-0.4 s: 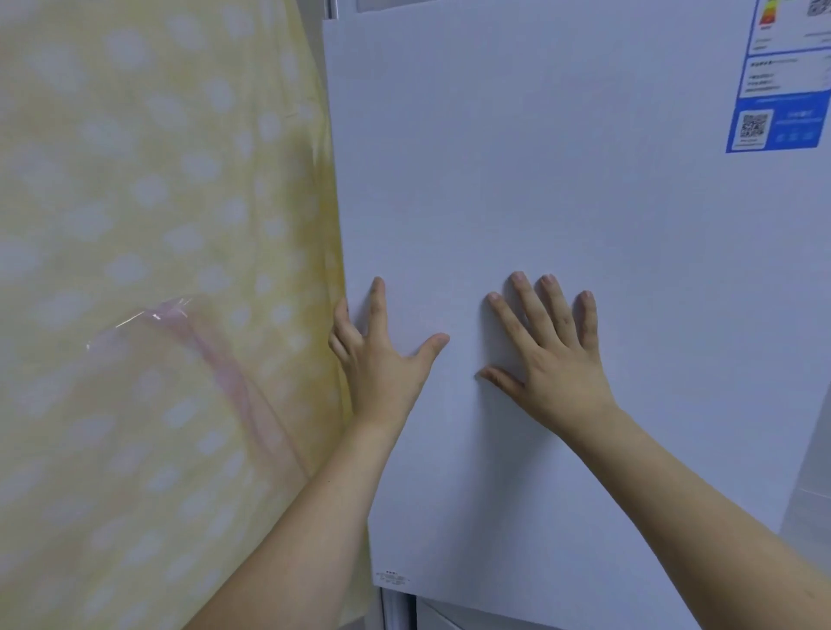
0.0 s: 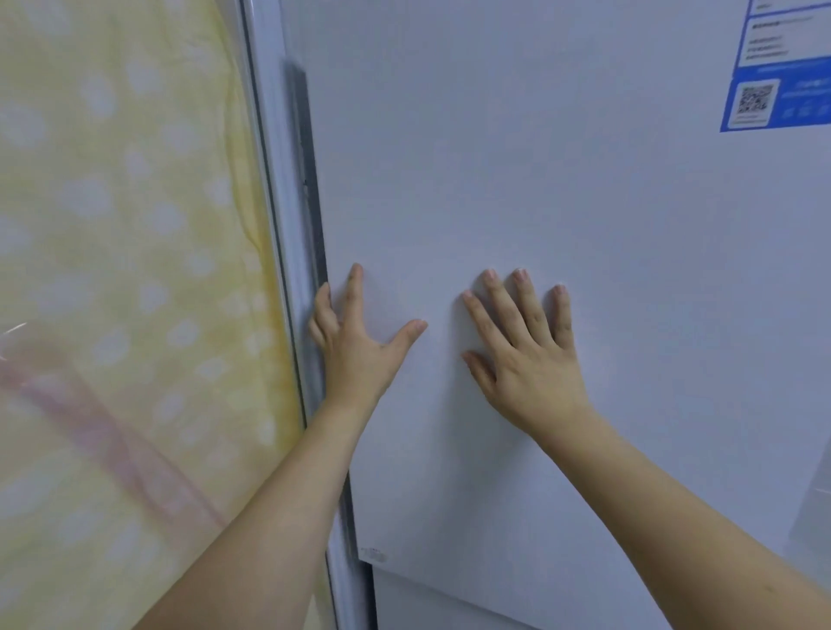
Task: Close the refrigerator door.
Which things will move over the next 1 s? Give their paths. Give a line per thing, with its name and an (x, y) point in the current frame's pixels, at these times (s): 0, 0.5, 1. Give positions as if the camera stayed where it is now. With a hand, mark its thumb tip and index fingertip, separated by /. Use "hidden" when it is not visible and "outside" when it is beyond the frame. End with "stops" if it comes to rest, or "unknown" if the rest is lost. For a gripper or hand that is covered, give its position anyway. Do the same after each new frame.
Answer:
left hand: (423, 319)/(357, 263) (420, 311)/(374, 281) (417, 311)/(375, 281)
right hand: (473, 343)/(480, 286) (479, 328)/(483, 281) (482, 327)/(486, 279)

